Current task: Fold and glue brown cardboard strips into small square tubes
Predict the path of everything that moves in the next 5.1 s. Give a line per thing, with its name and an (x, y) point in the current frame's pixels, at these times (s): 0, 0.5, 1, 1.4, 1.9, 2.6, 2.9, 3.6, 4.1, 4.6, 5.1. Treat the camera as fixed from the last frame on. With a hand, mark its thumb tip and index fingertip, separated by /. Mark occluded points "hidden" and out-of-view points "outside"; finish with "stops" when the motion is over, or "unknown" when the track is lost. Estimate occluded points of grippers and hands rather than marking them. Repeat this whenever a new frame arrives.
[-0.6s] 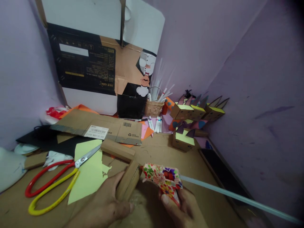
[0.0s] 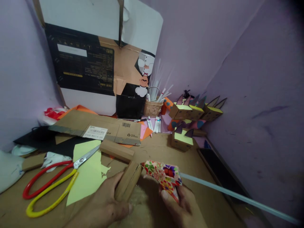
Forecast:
floral-patterned hot glue gun: (164, 175) (143, 154) (139, 149) stops
brown cardboard tube with overlapping seam: (128, 182) (108, 169) (109, 186) (133, 213) (135, 205) outside outside outside outside outside outside
left hand: (131, 206)/(137, 175) (118, 181)/(113, 155) (119, 196)/(120, 159) outside/(150, 203) (138, 216)/(140, 195) (137, 204)/(144, 210) outside (151, 215)/(150, 218) (153, 222)/(145, 223) (150, 221)/(144, 224) (149, 219)/(142, 225)
right hand: (162, 188)/(159, 182) (141, 168)/(142, 164) (137, 153)/(141, 156) (153, 221)/(142, 175) (147, 212)/(148, 184) (162, 216)/(159, 216) outside (155, 222)/(157, 227) (152, 227)/outside (151, 223)/outside (149, 221)/outside

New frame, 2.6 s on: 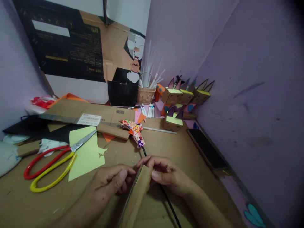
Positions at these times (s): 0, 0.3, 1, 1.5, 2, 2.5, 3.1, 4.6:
brown cardboard tube with overlapping seam: (136, 196) (144, 221) (145, 207) (145, 206) (145, 205) (144, 203) (142, 205) (138, 170)
left hand: (131, 170)/(138, 176) (139, 192)/(141, 193) (144, 180)/(144, 182) (145, 182)/(140, 186) (143, 183)/(139, 186) (142, 182)/(137, 187) (141, 183)/(136, 188) (132, 176)/(142, 163)
right hand: (151, 174)/(150, 177) (149, 196)/(150, 198) (147, 182)/(149, 186) (145, 185)/(149, 191) (144, 184)/(154, 190) (142, 182)/(150, 192) (140, 182)/(144, 194) (144, 178)/(144, 156)

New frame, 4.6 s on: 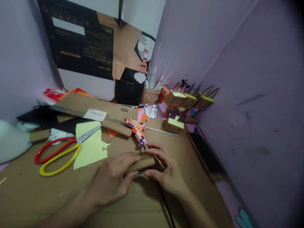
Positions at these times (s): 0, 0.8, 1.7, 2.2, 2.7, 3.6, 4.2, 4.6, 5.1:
brown cardboard tube with overlapping seam: (139, 165) (142, 172) (134, 160) (145, 165) (144, 169) (143, 172) (137, 198) (138, 196) (135, 199)
left hand: (133, 170)/(143, 159) (129, 175)/(142, 170) (121, 167)/(129, 163) (132, 159)/(132, 150) (153, 176)/(144, 182) (151, 187)/(142, 184) (130, 173)/(138, 173) (129, 182)/(132, 188) (133, 174)/(139, 178)
right hand: (144, 173)/(146, 153) (148, 173)/(143, 172) (144, 171)/(157, 151) (153, 161)/(155, 152) (144, 162)/(144, 158) (158, 158)/(148, 161) (147, 186)/(139, 177) (144, 188)/(146, 177) (146, 188)/(142, 186)

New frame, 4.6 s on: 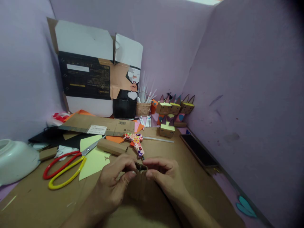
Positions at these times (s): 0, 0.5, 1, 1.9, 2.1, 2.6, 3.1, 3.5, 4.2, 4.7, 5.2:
brown cardboard tube with overlapping seam: (139, 181) (137, 182) (139, 177) (139, 178) (138, 178) (136, 170) (137, 159) (137, 160) (134, 170) (132, 163) (135, 156)
left hand: (131, 171)/(134, 176) (134, 165)/(139, 167) (132, 169)/(138, 174) (130, 167)/(135, 163) (129, 166)/(135, 165) (129, 156)/(131, 161) (128, 157)/(129, 158) (131, 165)/(133, 161) (137, 168)/(132, 177) (124, 157)/(117, 167) (126, 153)/(124, 157)
right hand: (144, 175)/(144, 166) (145, 173)/(142, 172) (146, 169)/(146, 175) (146, 169)/(140, 174) (147, 169)/(137, 173) (141, 162)/(136, 137) (134, 166)/(132, 161) (137, 170)/(134, 166) (138, 173)/(136, 176) (146, 163)/(144, 164) (145, 157)/(142, 145)

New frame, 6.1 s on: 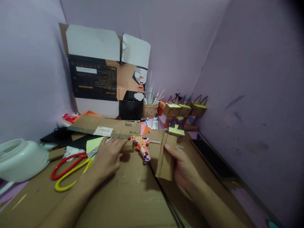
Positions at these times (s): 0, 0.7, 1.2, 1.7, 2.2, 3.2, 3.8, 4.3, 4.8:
brown cardboard tube with overlapping seam: (166, 156) (153, 171) (152, 172) (151, 171) (151, 175) (144, 171) (144, 173) (144, 179) (144, 180)
brown cardboard square tube: (124, 146) (136, 171) (131, 168) (125, 161) (102, 154) stops
left hand: (121, 155)/(130, 142) (139, 159)/(144, 156) (132, 156)/(141, 158) (126, 150)/(129, 145) (150, 175)/(156, 173) (139, 185)/(147, 167) (139, 181)/(147, 171) (146, 190)/(153, 187) (145, 186)/(150, 186)
right hand: (164, 145)/(162, 144) (152, 164)/(149, 156) (150, 164)/(146, 158) (155, 155)/(148, 155) (157, 158)/(149, 154) (158, 175)/(163, 161) (155, 181)/(154, 173) (146, 187)/(146, 187) (148, 188)/(149, 191)

